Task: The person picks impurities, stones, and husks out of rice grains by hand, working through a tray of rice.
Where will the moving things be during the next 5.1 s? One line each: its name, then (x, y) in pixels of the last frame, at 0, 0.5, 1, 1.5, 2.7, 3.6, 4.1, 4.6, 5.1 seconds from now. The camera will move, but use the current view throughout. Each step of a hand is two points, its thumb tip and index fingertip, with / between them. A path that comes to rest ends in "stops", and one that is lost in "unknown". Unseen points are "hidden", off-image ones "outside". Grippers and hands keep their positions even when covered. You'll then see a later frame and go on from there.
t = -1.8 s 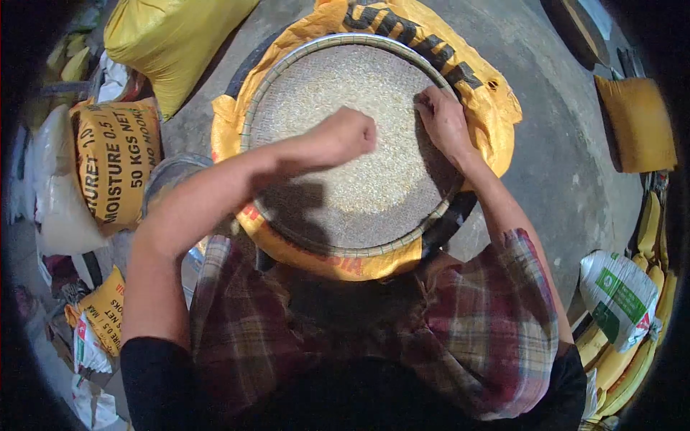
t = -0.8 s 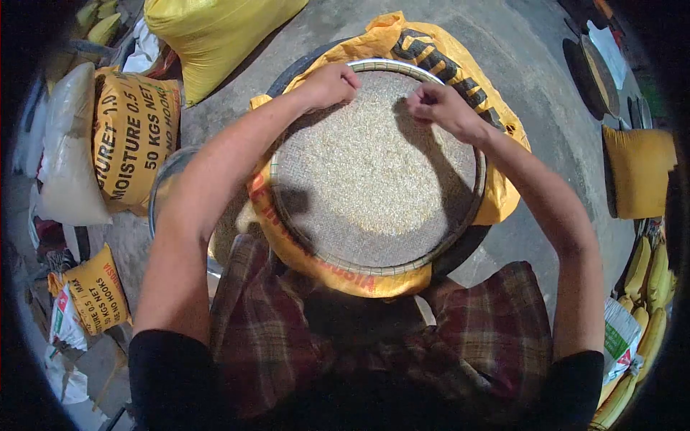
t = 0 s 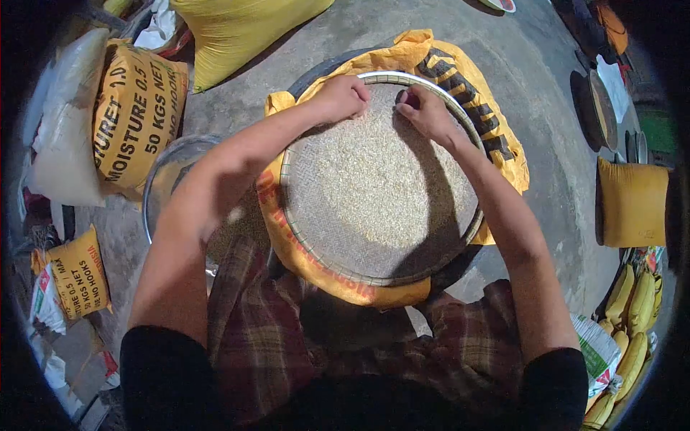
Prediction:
left hand: (364, 106)/(363, 103) (364, 114)/(358, 115) (376, 108)/(373, 111) (377, 113)/(370, 112) (371, 125)/(360, 118) (339, 136)/(337, 130) (333, 131)/(325, 127) (341, 148)/(339, 146) (347, 162)/(341, 157)
right hand: (397, 103)/(405, 104) (402, 111)/(408, 110) (388, 111)/(389, 108) (397, 116)/(400, 112) (378, 115)/(382, 111) (378, 113)/(384, 113) (352, 123)/(356, 120) (358, 139)/(360, 134) (380, 151)/(383, 150)

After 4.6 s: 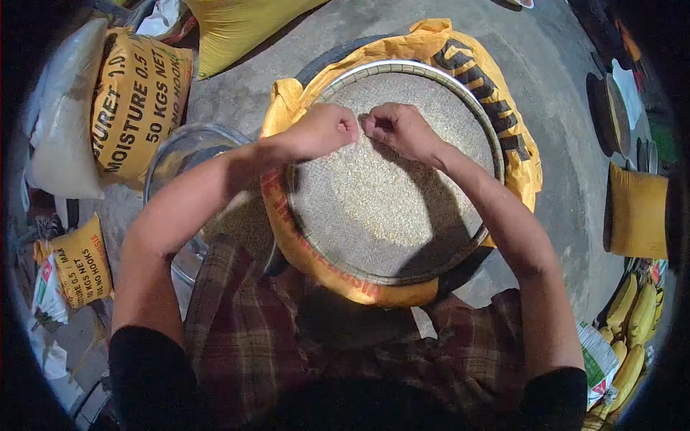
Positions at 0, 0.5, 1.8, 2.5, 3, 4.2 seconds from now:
left hand: (350, 140)/(349, 137) (357, 155)/(351, 149) (412, 223)/(403, 221) (387, 237)/(382, 239) (383, 239)/(376, 233) (439, 192)/(429, 189)
right hand: (369, 131)/(372, 125) (392, 145)/(395, 144) (442, 236)/(449, 227) (436, 234)/(443, 227) (423, 241)/(427, 236) (469, 167)/(474, 166)

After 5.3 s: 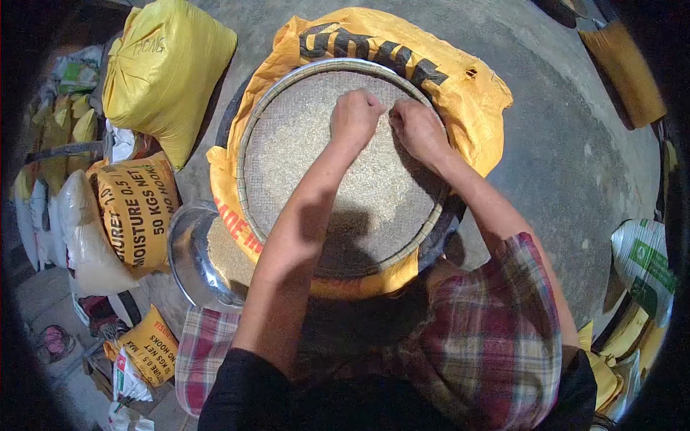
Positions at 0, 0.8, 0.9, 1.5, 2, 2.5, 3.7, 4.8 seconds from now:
left hand: (384, 106)/(372, 106) (331, 100)/(327, 102) (341, 95)/(333, 97) (339, 84)/(333, 87) (334, 79)/(328, 85) (329, 81)/(331, 85) (340, 90)/(339, 86) (380, 137)/(374, 128)
right hand: (394, 118)/(401, 114) (395, 105)/(398, 105) (396, 114)/(398, 114) (390, 116)/(395, 121) (383, 113)/(387, 109) (388, 105)/(388, 105) (389, 117)/(392, 115) (414, 136)/(417, 134)

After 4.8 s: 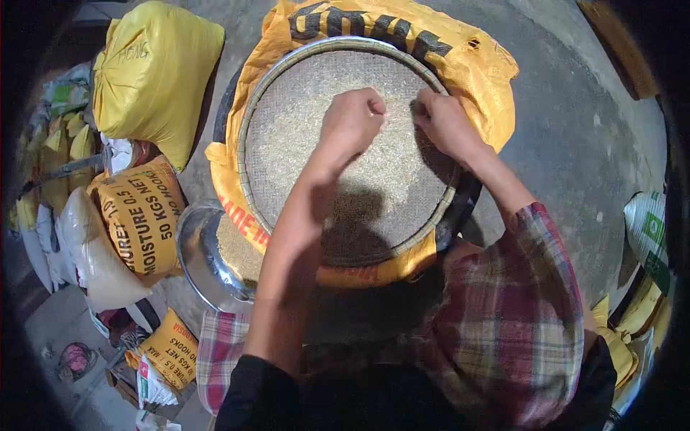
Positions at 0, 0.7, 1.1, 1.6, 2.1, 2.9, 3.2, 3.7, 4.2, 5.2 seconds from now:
left hand: (386, 116)/(378, 106) (389, 98)/(383, 93) (385, 99)/(385, 102) (393, 120)/(380, 116) (367, 151)/(367, 144) (360, 219)/(357, 216) (373, 218)/(366, 211) (335, 202)/(343, 195) (237, 253)/(227, 255) (303, 202)/(299, 204)
right hand: (421, 112)/(424, 109) (415, 104)/(417, 102) (409, 121)/(411, 117) (413, 135)/(416, 129) (404, 113)/(409, 108) (378, 210)/(377, 199) (391, 195)/(393, 193) (378, 160)/(373, 152) (392, 96)/(393, 92) (349, 163)/(346, 161)

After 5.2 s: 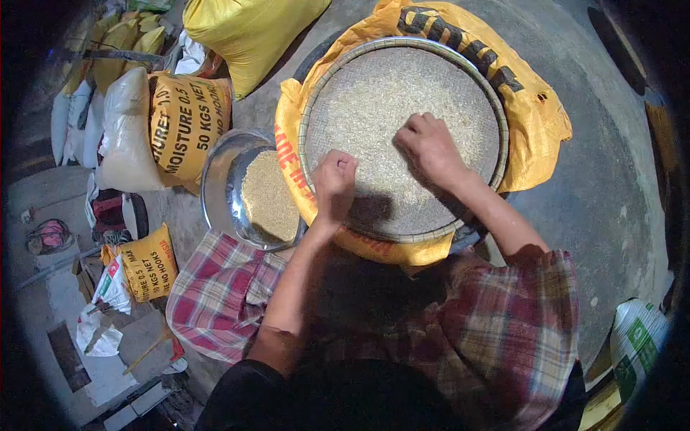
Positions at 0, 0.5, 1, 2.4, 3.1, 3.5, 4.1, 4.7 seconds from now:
left hand: (353, 161)/(349, 161) (354, 124)/(358, 121) (416, 100)/(407, 97) (383, 118)/(377, 117) (412, 101)/(403, 99) (421, 82)/(413, 80) (433, 97)/(441, 93) (459, 112)/(453, 105)
right hand: (408, 144)/(406, 140) (456, 118)/(460, 115) (462, 114)/(463, 111) (463, 116)/(466, 115) (467, 120)/(470, 116) (462, 107)/(467, 111) (475, 134)/(476, 132) (472, 129)/(475, 126)

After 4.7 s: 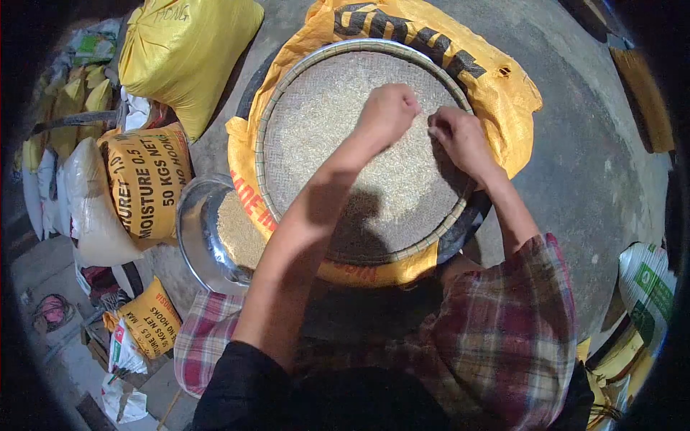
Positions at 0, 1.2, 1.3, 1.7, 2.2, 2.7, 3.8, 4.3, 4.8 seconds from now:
left hand: (418, 112)/(411, 105) (386, 157)/(384, 150) (399, 166)/(394, 156) (385, 165)/(385, 161) (377, 165)/(370, 175) (319, 194)/(310, 197) (318, 200)/(311, 200) (332, 205)/(325, 205) (345, 211)/(341, 208)
right hand: (436, 128)/(439, 124) (401, 150)/(404, 144) (413, 144)/(419, 142) (422, 155)/(423, 152) (427, 144)/(432, 145) (413, 166)/(420, 166) (352, 212)/(337, 202) (383, 204)/(381, 200) (374, 222)/(373, 217)

